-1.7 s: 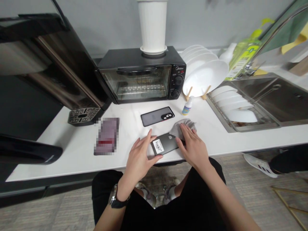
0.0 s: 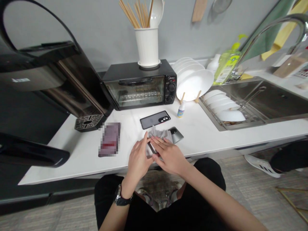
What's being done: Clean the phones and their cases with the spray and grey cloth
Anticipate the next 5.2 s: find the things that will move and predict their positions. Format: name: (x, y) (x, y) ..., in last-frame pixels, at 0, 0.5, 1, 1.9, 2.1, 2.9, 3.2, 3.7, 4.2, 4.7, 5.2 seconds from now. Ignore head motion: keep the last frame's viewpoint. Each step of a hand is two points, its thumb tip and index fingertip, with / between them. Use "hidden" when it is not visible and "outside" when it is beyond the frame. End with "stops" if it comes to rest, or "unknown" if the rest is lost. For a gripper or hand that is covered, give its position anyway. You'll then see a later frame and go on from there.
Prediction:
dark grey phone with white sticker: (168, 138) (170, 137) (162, 141) (162, 141) (169, 136) (172, 134) (164, 138) (175, 132) (175, 130) (162, 138) (169, 133)
grey cloth: (160, 135) (161, 136) (171, 131) (170, 130) (154, 135) (148, 144) (172, 129) (152, 143) (158, 134) (167, 131) (146, 147)
left hand: (155, 152)/(148, 131) (158, 152)/(153, 136) (159, 153)/(154, 139) (153, 147)/(154, 152) (148, 151)/(152, 154) (150, 149)/(151, 153) (155, 146)/(154, 151) (151, 148)/(152, 153) (150, 148)/(153, 150) (154, 146)/(153, 152) (146, 152)/(150, 154)
right hand: (156, 153)/(151, 140) (161, 151)/(150, 144) (167, 140)/(164, 128) (162, 138)/(159, 134) (147, 151)/(138, 145) (152, 147)/(146, 137) (173, 128)/(171, 130) (155, 144)/(152, 140) (153, 144)/(150, 135) (167, 126)/(169, 131) (147, 149)/(145, 143)

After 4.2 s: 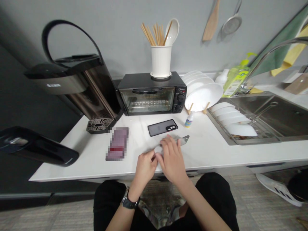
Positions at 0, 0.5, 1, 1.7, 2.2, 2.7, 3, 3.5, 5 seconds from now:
dark grey phone with white sticker: (183, 140) (169, 147) (177, 143) (176, 144) (169, 147) (177, 143) (169, 149) (175, 144) (178, 141)
grey cloth: (166, 142) (174, 140) (154, 155) (156, 149) (173, 141) (153, 153) (171, 141) (161, 143) (160, 140)
right hand: (160, 152)/(158, 143) (175, 135)/(176, 140) (155, 158)/(152, 151) (155, 157)/(154, 144) (177, 134)/(179, 137) (152, 156)/(153, 151) (175, 135)/(175, 138) (154, 162)/(150, 147) (155, 148)/(155, 148)

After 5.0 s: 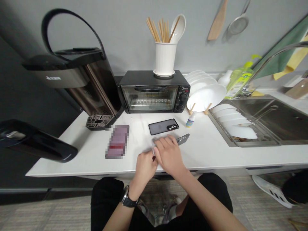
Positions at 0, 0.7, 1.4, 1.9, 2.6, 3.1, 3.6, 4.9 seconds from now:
dark grey phone with white sticker: (180, 141) (167, 148) (170, 147) (171, 146) (167, 143) (166, 145) hidden (164, 150)
grey cloth: (161, 139) (167, 138) (172, 137) (179, 138) (182, 131) (174, 137) hidden (164, 137)
left hand: (156, 155)/(157, 159) (160, 154)/(159, 157) (161, 153)/(157, 160) (161, 152)/(159, 157) (168, 145)/(170, 146) (168, 144)/(171, 141) (168, 150)/(171, 152) (168, 149)/(171, 150)
right hand: (156, 147)/(156, 146) (172, 137)/(172, 144) (177, 139)/(174, 139) (181, 138)/(178, 143) (172, 141)/(164, 134) (164, 136)/(173, 137) (161, 144)/(155, 138) (162, 134)/(171, 140)

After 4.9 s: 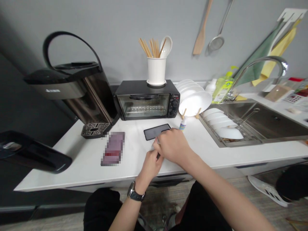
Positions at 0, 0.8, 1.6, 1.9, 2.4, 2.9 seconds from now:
dark grey phone with white sticker: (159, 154) (159, 156) (161, 144) (160, 148) (159, 153) hidden
grey cloth: (157, 141) (160, 143) (164, 139) (169, 133) (163, 140) (155, 147)
right hand: (155, 139)/(164, 144) (157, 140)/(167, 144) (155, 140)/(167, 141) (152, 143)/(149, 143) (155, 139)/(167, 142) (153, 144)/(151, 139)

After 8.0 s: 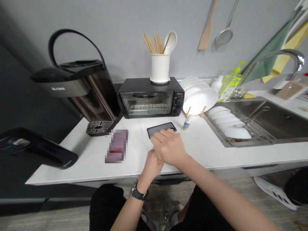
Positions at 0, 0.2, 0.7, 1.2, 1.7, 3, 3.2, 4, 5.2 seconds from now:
dark grey phone with white sticker: hidden (164, 143) hidden hidden hidden hidden hidden (177, 147) (181, 143)
grey cloth: (166, 139) (167, 139) (164, 131) (161, 134) (158, 137) (160, 142) (180, 135) (196, 138) (172, 140)
right hand: (155, 141)/(155, 145) (159, 139)/(167, 138) (158, 142)/(155, 137) (156, 140)/(155, 145) (159, 138)/(161, 141) (159, 140)/(162, 141) (159, 141)/(155, 139) (196, 134)/(191, 141) (159, 156)/(157, 145)

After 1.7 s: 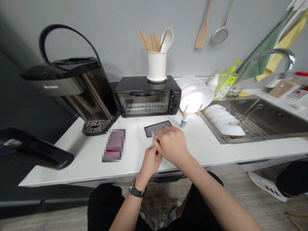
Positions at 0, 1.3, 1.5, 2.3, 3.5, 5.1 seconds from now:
dark grey phone with white sticker: hidden hidden hidden (174, 145) (178, 141) (179, 141)
grey cloth: (155, 135) (157, 140) (177, 132) (192, 136) (169, 138) (169, 139)
left hand: (161, 150)/(162, 154) (160, 150)/(162, 154) (160, 151)/(163, 155) (167, 149)/(167, 150) (160, 152)/(164, 153) (159, 150)/(162, 152)
right hand: (156, 136)/(158, 139) (156, 138)/(159, 139) (156, 139)/(152, 137) (193, 132)/(188, 138) (156, 154)/(154, 143) (155, 149)/(153, 143)

